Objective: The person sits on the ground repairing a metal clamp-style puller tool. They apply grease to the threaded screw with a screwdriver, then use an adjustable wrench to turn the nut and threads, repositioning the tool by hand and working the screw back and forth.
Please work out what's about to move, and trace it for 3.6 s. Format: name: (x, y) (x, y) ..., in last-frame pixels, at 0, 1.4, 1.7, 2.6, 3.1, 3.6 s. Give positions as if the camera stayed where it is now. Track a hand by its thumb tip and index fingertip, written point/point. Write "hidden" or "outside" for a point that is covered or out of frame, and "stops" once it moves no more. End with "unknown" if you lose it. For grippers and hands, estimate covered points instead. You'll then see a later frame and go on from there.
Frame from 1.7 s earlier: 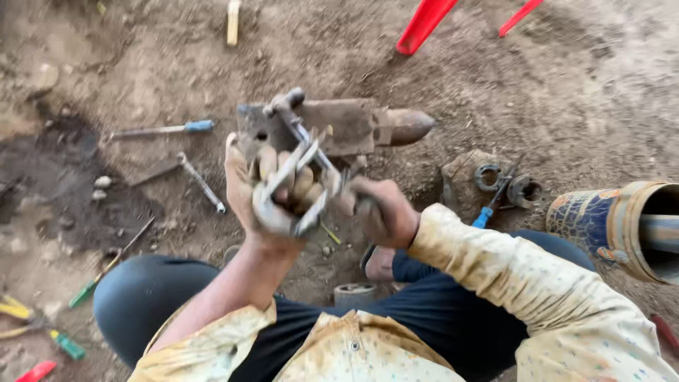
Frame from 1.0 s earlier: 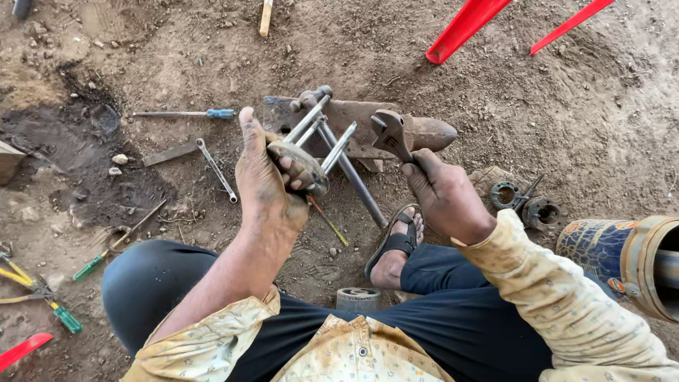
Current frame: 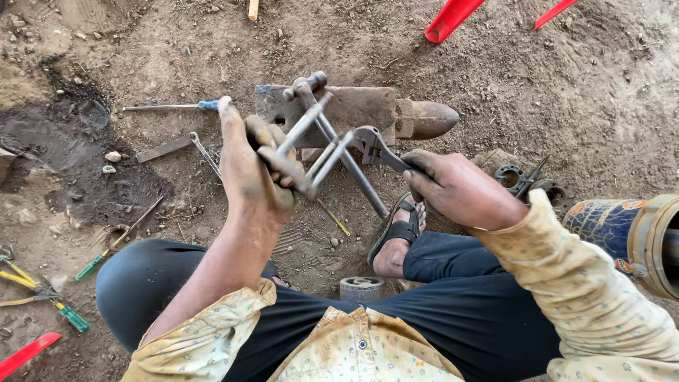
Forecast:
metal ring with threaded studs (puller): (302, 157) (292, 159) (265, 164) (301, 152) (308, 147) (302, 148)
adjustable wrench: (386, 156) (350, 169) (346, 169) (348, 162) (367, 157) (378, 118)
left hand: (212, 109)/(261, 143) (223, 134)/(254, 177) (138, 123)/(198, 144) (234, 89)/(270, 135) (268, 111)/(276, 126) (269, 127)/(271, 128)
right hand: (404, 177)/(400, 165) (373, 194)/(381, 190) (365, 192)/(368, 177) (365, 186)/(374, 183) (368, 158)/(366, 169) (372, 123)/(379, 86)

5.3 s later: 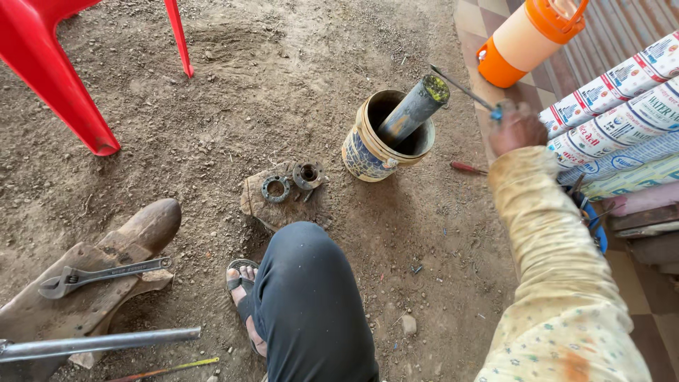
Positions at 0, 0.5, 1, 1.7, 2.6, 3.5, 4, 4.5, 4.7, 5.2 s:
long blue-handled screwdriver: (472, 95) (471, 105) (386, 106) outside outside outside (163, 187) (260, 221) (237, 221) (249, 219)
right hand: (481, 110)/(493, 96) (482, 113)/(491, 102) (402, 118)/(403, 115) (165, 264)/(124, 246) (132, 281)/(80, 263) (155, 266)/(120, 245) (249, 166)/(250, 147) (272, 221)/(284, 202) (262, 222)/(277, 204) (252, 214)/(264, 204)

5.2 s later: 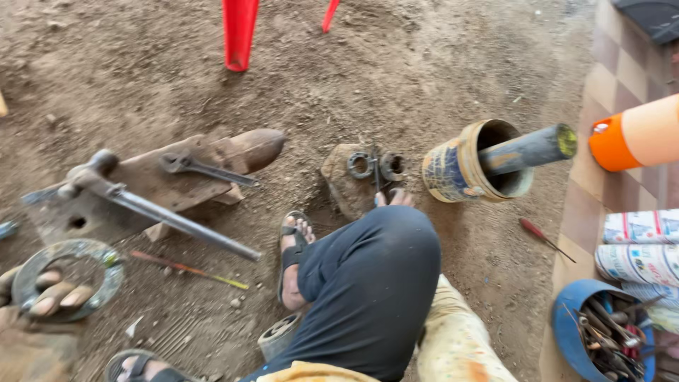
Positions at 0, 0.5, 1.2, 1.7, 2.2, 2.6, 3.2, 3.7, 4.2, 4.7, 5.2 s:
metal ring with threaded studs (puller): (69, 279) (76, 270) (61, 291) (65, 288) (114, 291) (200, 339) (76, 270) (84, 261) (112, 262) (145, 298) (166, 302)
adjustable wrench: (207, 170) (207, 170) (215, 192) (202, 247) (222, 252) (258, 290) (215, 230) (194, 245) (196, 247) (231, 267) (232, 270)
long blue-handled screwdriver: (378, 180) (284, 216) stops
left hand: (3, 269)/(17, 261) outside/(12, 259) outside outside (54, 269)/(67, 272) (216, 299)/(219, 307) (9, 264)/(24, 261) (15, 269)/(33, 263) (46, 271)/(62, 264) (127, 264)/(136, 275) (180, 267)/(185, 271)
right hand: (354, 177)/(364, 173) (247, 164)/(255, 147) (222, 212)/(231, 219) (232, 265)/(230, 257) (244, 261)/(246, 264) (275, 289)/(274, 270) (242, 244)/(249, 248) (214, 266)/(220, 273) (215, 272)/(222, 281) (244, 278)/(251, 268) (248, 278)/(257, 267)

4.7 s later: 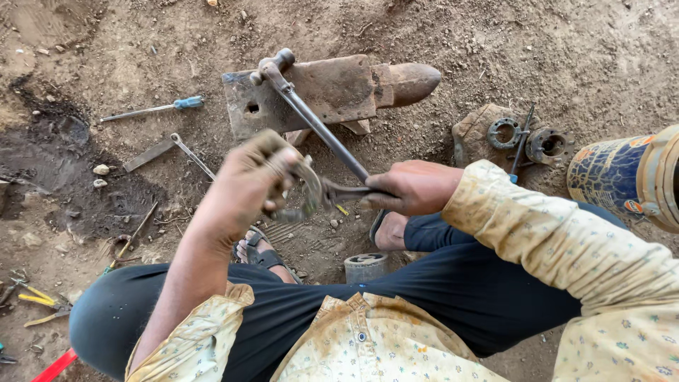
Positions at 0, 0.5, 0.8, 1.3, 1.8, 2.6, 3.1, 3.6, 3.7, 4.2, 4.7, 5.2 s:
metal ring with threaded studs (puller): (295, 189) (306, 200) (303, 209) (258, 146) (265, 146) (288, 184) (310, 225) (283, 163) (282, 154) (266, 160) (295, 208) (300, 200)
adjustable wrench: (352, 192) (351, 196) (365, 187) (329, 169) (328, 173) (338, 196) (350, 219) (333, 181) (329, 177) (337, 181) (343, 198) (343, 196)
left hand: (290, 155)/(294, 167) (325, 173)/(326, 180) (318, 178)/(319, 183) (220, 124)/(231, 122) (224, 130)/(236, 127) (281, 144)/(284, 154) (331, 196)/(330, 202) (267, 129)/(264, 129) (259, 128)/(258, 129) (240, 127)/(241, 128) (304, 187)/(300, 185) (304, 163)/(300, 163)
right hand: (369, 205)/(375, 199) (369, 207)/(377, 201) (387, 187)/(395, 186) (346, 194)/(347, 205) (342, 197)/(346, 208) (355, 210)/(362, 213) (365, 231)/(368, 225) (348, 199)/(353, 207) (333, 209)/(331, 212) (353, 193)/(354, 208) (359, 195)/(376, 190) (361, 200)/(373, 198)

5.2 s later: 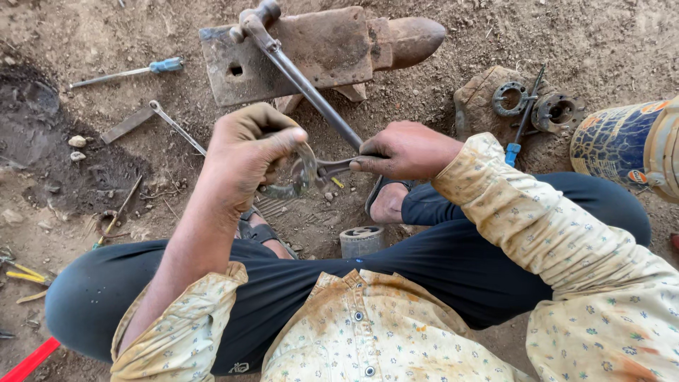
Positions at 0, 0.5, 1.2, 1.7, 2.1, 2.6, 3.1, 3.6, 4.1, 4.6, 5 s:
metal ring with threaded studs (puller): (291, 170) (263, 116) (268, 166) (279, 173) (269, 123) (235, 116) (280, 172) (305, 197) (332, 219) (319, 194) (286, 127)
adjustable wrench: (337, 166) (308, 141) (344, 155) (338, 164) (298, 157) (317, 150) (347, 167) (358, 185) (367, 209) (362, 190) (301, 178)
left hand: (293, 128)/(289, 129) (223, 89)/(227, 92) (261, 129)/(256, 131) (274, 129)/(269, 131) (221, 92)/(226, 98) (193, 75)/(196, 80) (282, 141)/(276, 141) (322, 168)/(317, 168) (359, 193)/(351, 198) (330, 152)/(313, 147) (251, 86)/(237, 115)
right hand: (357, 169)/(370, 167) (313, 175)/(311, 187) (369, 157)/(374, 158) (364, 166)/(369, 162) (289, 188)/(286, 185) (341, 176)/(340, 193) (379, 168)/(382, 163) (383, 184)/(389, 177) (384, 206)/(385, 197) (380, 191)/(385, 184) (309, 175)/(304, 189)

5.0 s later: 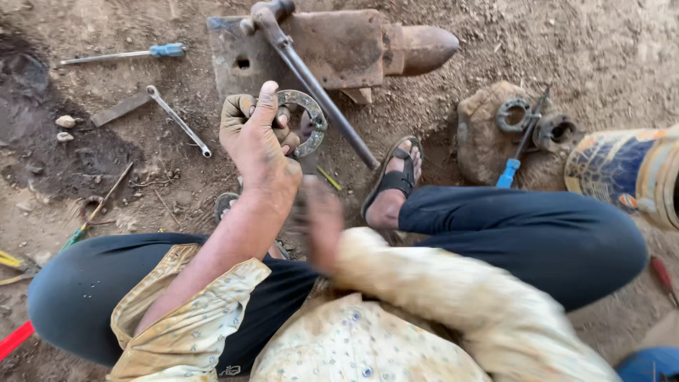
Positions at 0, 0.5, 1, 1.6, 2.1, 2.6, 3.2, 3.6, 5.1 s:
metal ring with threaded studs (puller): (296, 123) (249, 110) (289, 171) (301, 188) (312, 186) (291, 117) (264, 128) (291, 178) (267, 108)
adjustable wrench: (304, 175) (330, 150) (354, 168) (357, 181) (358, 189) (296, 143) (343, 151) (352, 174) (287, 149)
left hand: (264, 78)/(247, 106) (221, 61)/(224, 64) (305, 136)/(302, 138) (325, 159)/(321, 163) (334, 150)/(313, 144) (240, 62)/(226, 103) (244, 76)/(227, 89) (306, 144)/(283, 134) (224, 59)/(218, 95)
right hand: (312, 172)/(307, 186) (345, 176)/(343, 194) (386, 174)/(388, 170) (384, 182)/(390, 177) (378, 190)/(386, 189) (290, 175)/(282, 176) (366, 171)/(369, 182) (380, 176)/(394, 175) (284, 172)/(271, 177)

